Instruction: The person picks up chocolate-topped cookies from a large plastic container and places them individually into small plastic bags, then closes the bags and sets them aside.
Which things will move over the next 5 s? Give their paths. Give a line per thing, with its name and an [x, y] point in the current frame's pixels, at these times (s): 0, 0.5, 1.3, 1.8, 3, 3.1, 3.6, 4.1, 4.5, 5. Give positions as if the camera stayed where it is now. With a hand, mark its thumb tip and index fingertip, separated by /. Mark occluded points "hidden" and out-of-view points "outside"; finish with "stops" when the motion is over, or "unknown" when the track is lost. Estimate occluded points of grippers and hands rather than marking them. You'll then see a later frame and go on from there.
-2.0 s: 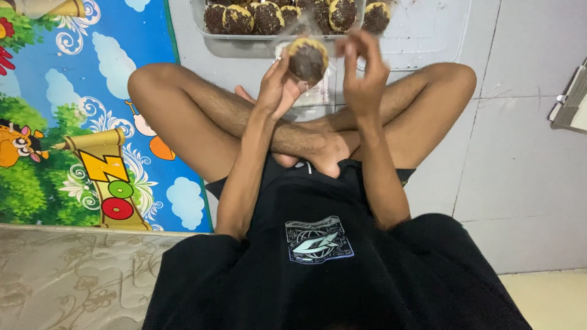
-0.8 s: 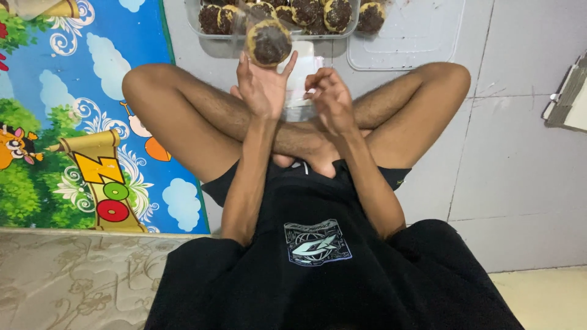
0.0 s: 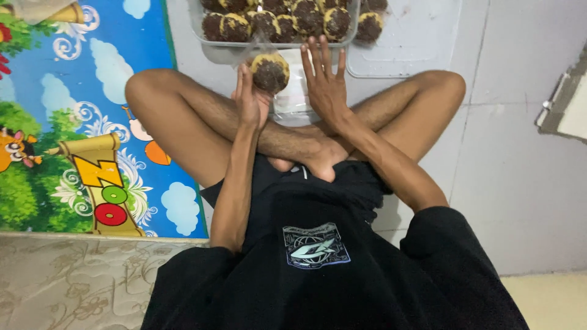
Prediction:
chocolate-topped cookie in a small clear plastic bag: [270, 72] [287, 83] [282, 83] [296, 86] [301, 90] [301, 91] [301, 82] [299, 86] stops
left hand: [245, 69]/[248, 56] [265, 72]/[270, 62] [263, 64]/[264, 66] [291, 76]/[294, 76] [299, 82]/[303, 83] [301, 83]/[304, 84] [296, 79]/[299, 78] [301, 81]/[304, 81] stops
right hand: [314, 71]/[303, 45] [315, 71]/[313, 56] [303, 69]/[299, 70] [300, 72]/[300, 70] [306, 82]/[306, 83] [307, 82]/[308, 84] [316, 81]/[315, 79] [305, 86]/[304, 78] [307, 81]/[307, 81] [307, 81]/[307, 83]

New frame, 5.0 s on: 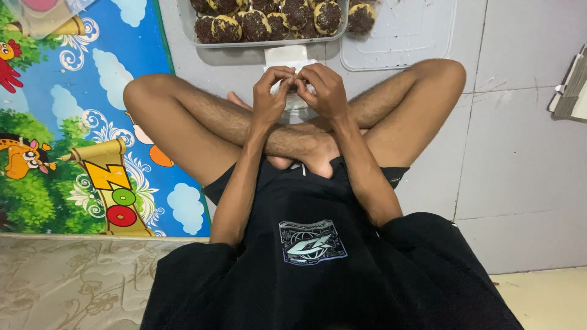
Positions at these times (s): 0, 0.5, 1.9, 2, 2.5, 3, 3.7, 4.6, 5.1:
chocolate-topped cookie in a small clear plastic bag: [291, 84] [292, 82] [293, 85] [292, 85] [286, 75] [283, 72] [285, 73] [289, 80] [291, 81]
left hand: [292, 75]/[292, 76] [293, 78]/[296, 76] [292, 76]/[293, 78] [291, 77]/[292, 78] [267, 67]/[268, 68] stops
right hand: [297, 76]/[297, 78] [299, 83]/[299, 73] [297, 79]/[299, 81] [299, 80]/[300, 83] [389, 47]/[388, 52] [529, 73]/[524, 65] [389, 72]/[392, 48] [300, 68]/[302, 63] [303, 64]/[305, 64]

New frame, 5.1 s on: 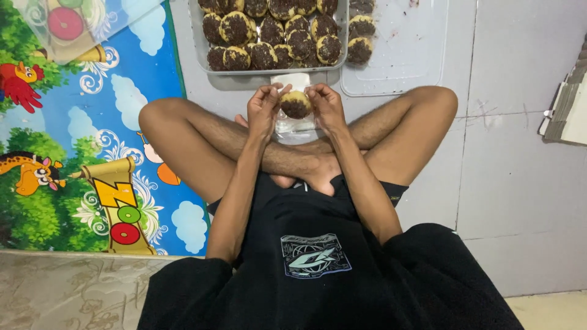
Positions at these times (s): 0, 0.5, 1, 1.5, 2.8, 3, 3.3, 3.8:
chocolate-topped cookie in a small clear plastic bag: [295, 105] [293, 92] stops
left hand: [273, 89]/[275, 91] [275, 88]/[274, 89] [277, 90]/[279, 88] [278, 96]/[280, 99] [282, 107]/[278, 112] [282, 107]/[275, 104] stops
right hand: [307, 89]/[308, 90] [310, 90]/[311, 86] [307, 93]/[312, 83] [313, 91]/[312, 94] [313, 101]/[314, 101] [311, 103]/[312, 101] [311, 105]/[312, 103] [316, 100]/[318, 93]

